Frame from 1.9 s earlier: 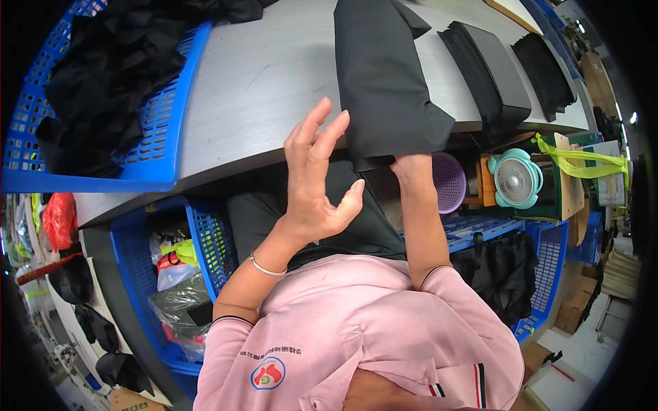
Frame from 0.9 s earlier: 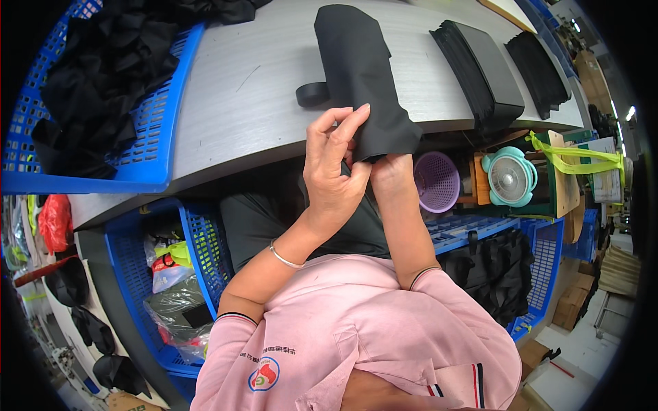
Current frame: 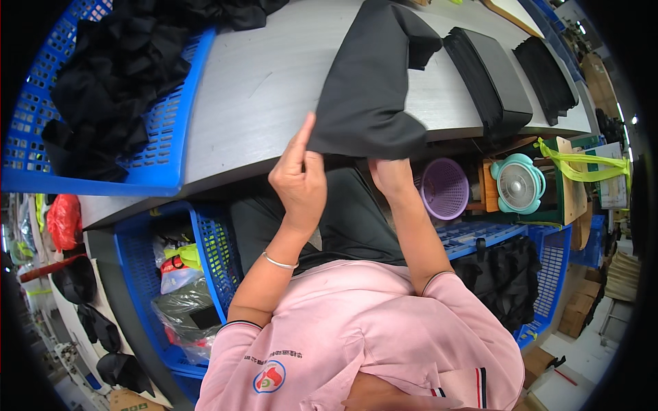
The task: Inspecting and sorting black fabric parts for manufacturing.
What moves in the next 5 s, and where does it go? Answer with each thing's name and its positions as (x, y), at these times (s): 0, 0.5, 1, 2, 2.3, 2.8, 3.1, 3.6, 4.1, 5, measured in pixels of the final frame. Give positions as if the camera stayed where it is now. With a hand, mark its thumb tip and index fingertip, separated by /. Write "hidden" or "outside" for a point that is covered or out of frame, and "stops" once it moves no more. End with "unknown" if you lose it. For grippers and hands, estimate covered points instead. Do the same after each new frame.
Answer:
black fabric sleeve with strap loop: (370, 87) (378, 80) (383, 88) (315, 143) (337, 165) (333, 172) (341, 175) (373, 198) (411, 210) (366, 194)
left hand: (306, 153)/(308, 118) (343, 157)/(351, 150) (348, 169)/(328, 150) (289, 145)/(293, 130) (312, 167)/(316, 149) (313, 168)/(320, 154) (317, 173)/(324, 162) (352, 202)/(358, 190) (384, 209)/(384, 201) (355, 200)/(346, 182)
right hand: (368, 134)/(366, 117) (343, 149)/(340, 135) (351, 142)/(352, 134) (403, 191)/(396, 192) (376, 168)/(373, 154) (380, 176)/(380, 150) (388, 192)/(383, 151) (405, 191)/(396, 171) (443, 209)/(444, 178) (402, 166)/(405, 174)

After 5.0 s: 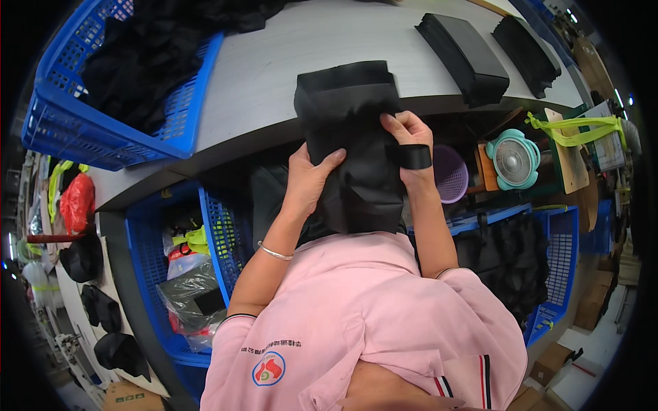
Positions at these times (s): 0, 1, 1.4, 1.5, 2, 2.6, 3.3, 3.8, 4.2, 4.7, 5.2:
black fabric sleeve with strap loop: (355, 146) (323, 125) (321, 118) (326, 113) (356, 111) (376, 85) (380, 96) (377, 93) (376, 91) (444, 120) (531, 313)
left hand: (344, 151)/(337, 140) (305, 127)/(307, 118) (302, 129)/(305, 119) (304, 123)/(306, 114) (341, 109)/(337, 96) (357, 67)/(354, 54) (387, 100)/(390, 78) (368, 80)/(373, 76) (375, 115)/(387, 91) (346, 97)/(345, 76) (323, 98)/(321, 77)
right hand: (383, 118)/(387, 125) (387, 95)/(385, 77) (379, 86)/(381, 85) (374, 77)/(373, 74) (385, 97)/(387, 105) (393, 75)/(405, 83) (406, 137)/(427, 115) (427, 123)/(429, 123) (397, 126)/(401, 121) (462, 165)/(465, 160) (515, 331)/(518, 326)

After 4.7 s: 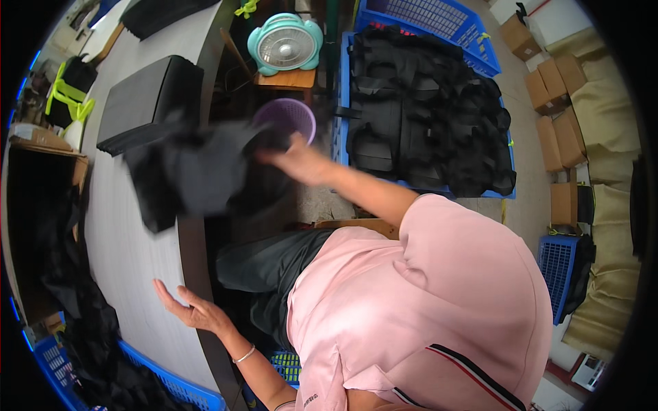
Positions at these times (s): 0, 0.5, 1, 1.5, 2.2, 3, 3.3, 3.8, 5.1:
black fabric sleeve with strap loop: (206, 173) (469, 67) hidden hidden hidden hidden hidden hidden hidden
black fabric sleeve with strap loop: hidden hidden (91, 323) (98, 325) (147, 363) (136, 338) (139, 336) (154, 353) (149, 349)
left hand: (177, 288)/(157, 282) (178, 290)/(159, 286) (163, 296)/(146, 296) (129, 311)/(123, 313) (185, 333)/(172, 342) (179, 297)/(157, 302) (175, 300)/(167, 301) (240, 282)/(227, 276) (147, 296)/(150, 283)
right hand: (261, 158)/(258, 145) (481, 93)/(477, 87) (450, 80)/(463, 75) (278, 135)/(266, 119) (183, 290)/(166, 291) (201, 290)/(184, 293) (202, 290)/(184, 293) (168, 290)/(171, 290) (171, 258)/(171, 257)

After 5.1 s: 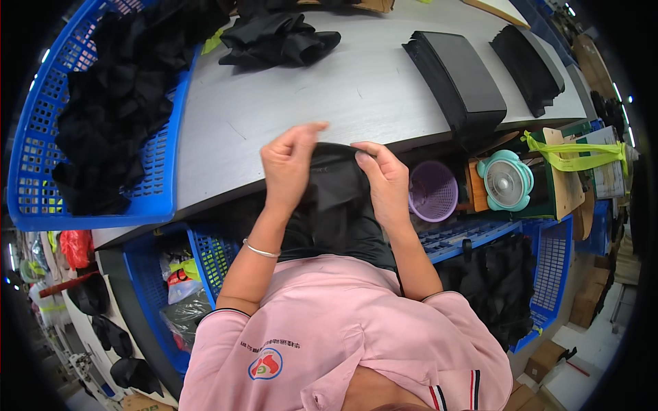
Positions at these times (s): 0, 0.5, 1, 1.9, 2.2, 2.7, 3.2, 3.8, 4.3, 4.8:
black fabric sleeve with strap loop: (334, 187) (402, 230) (398, 230) (279, 218) (252, 190) (268, 190) (234, 152) (259, 95) (277, 93) (276, 106)
left hand: (318, 130)/(329, 130) (394, 217)/(404, 217) (468, 169)/(470, 152) (293, 205)/(291, 170) (263, 190)/(262, 161) (271, 197)/(270, 177) (224, 182)/(234, 163) (217, 119)/(219, 108) (277, 117)/(283, 112) (263, 122)/(261, 113)
right hand: (362, 152)/(357, 149) (364, 167)/(359, 167) (296, 204)/(294, 207) (315, 159)/(307, 163) (299, 150)/(304, 124) (294, 148)/(290, 127) (289, 110)/(280, 109) (296, 100)/(296, 96) (311, 123)/(309, 113) (310, 105)/(298, 105)

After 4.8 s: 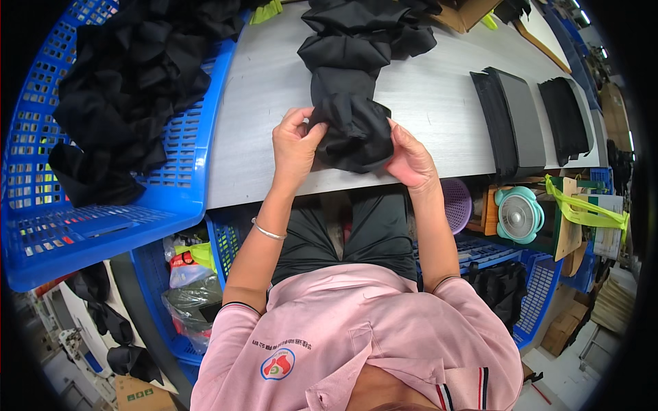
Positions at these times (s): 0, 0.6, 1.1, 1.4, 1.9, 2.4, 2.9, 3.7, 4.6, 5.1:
black fabric sleeve with strap loop: (347, 113) (358, 110) (371, 118) (364, 109) (373, 110) (373, 110) (373, 110) (375, 105) (379, 143) (379, 145)
dark gray foam panel: (520, 115) (520, 115) (520, 115) (520, 115) (534, 112) (337, 172) (334, 181) (382, 177) hidden hidden
left hand: (325, 125)/(324, 114) (332, 135)/(316, 111) (359, 123)/(368, 102) (363, 111)/(352, 85) (411, 186)/(407, 141) (344, 227)/(373, 169) (359, 209)/(366, 193) (353, 149)/(373, 128) (359, 217)/(334, 170) (360, 221)/(369, 189)
right hand: (391, 126)/(372, 119) (388, 129)/(396, 122) (380, 156)/(412, 118) (503, 128)/(533, 127) (523, 140)/(529, 129) (371, 244)/(372, 230) (370, 238)/(385, 208) (395, 217)/(401, 191) (397, 161)/(390, 141) (406, 171)/(385, 157)

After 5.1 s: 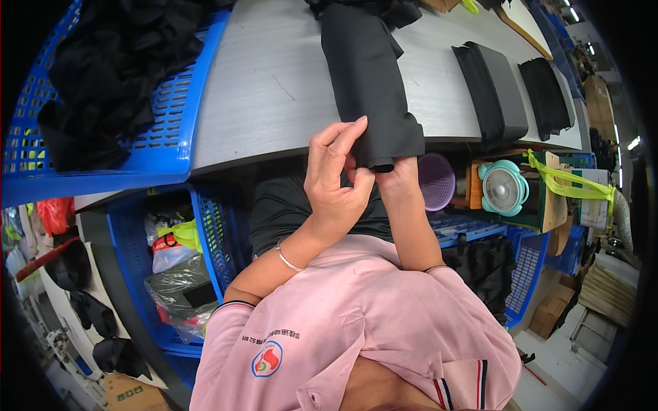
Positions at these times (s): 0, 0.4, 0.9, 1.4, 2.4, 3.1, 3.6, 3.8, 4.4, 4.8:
black fabric sleeve with strap loop: (370, 90) (362, 94) (345, 92) (337, 88) (341, 106) (339, 168) (345, 172) (337, 169) (355, 179) (442, 208)
left hand: (353, 166)/(364, 123) (356, 168)/(355, 124) (299, 156)/(303, 137) (330, 159)/(339, 157) (283, 157)/(285, 142) (303, 157)/(318, 153) (324, 164)/(327, 157) (321, 162)/(319, 155) (333, 155)/(335, 147) (358, 170)/(359, 156)
right hand: (396, 118)/(375, 107) (382, 120)/(364, 115) (344, 144)/(340, 129) (323, 163)/(322, 152) (332, 186)/(341, 184) (364, 154)/(359, 154) (363, 155)/(374, 149) (386, 149)/(378, 156) (379, 191)/(378, 168) (445, 228)/(448, 219)

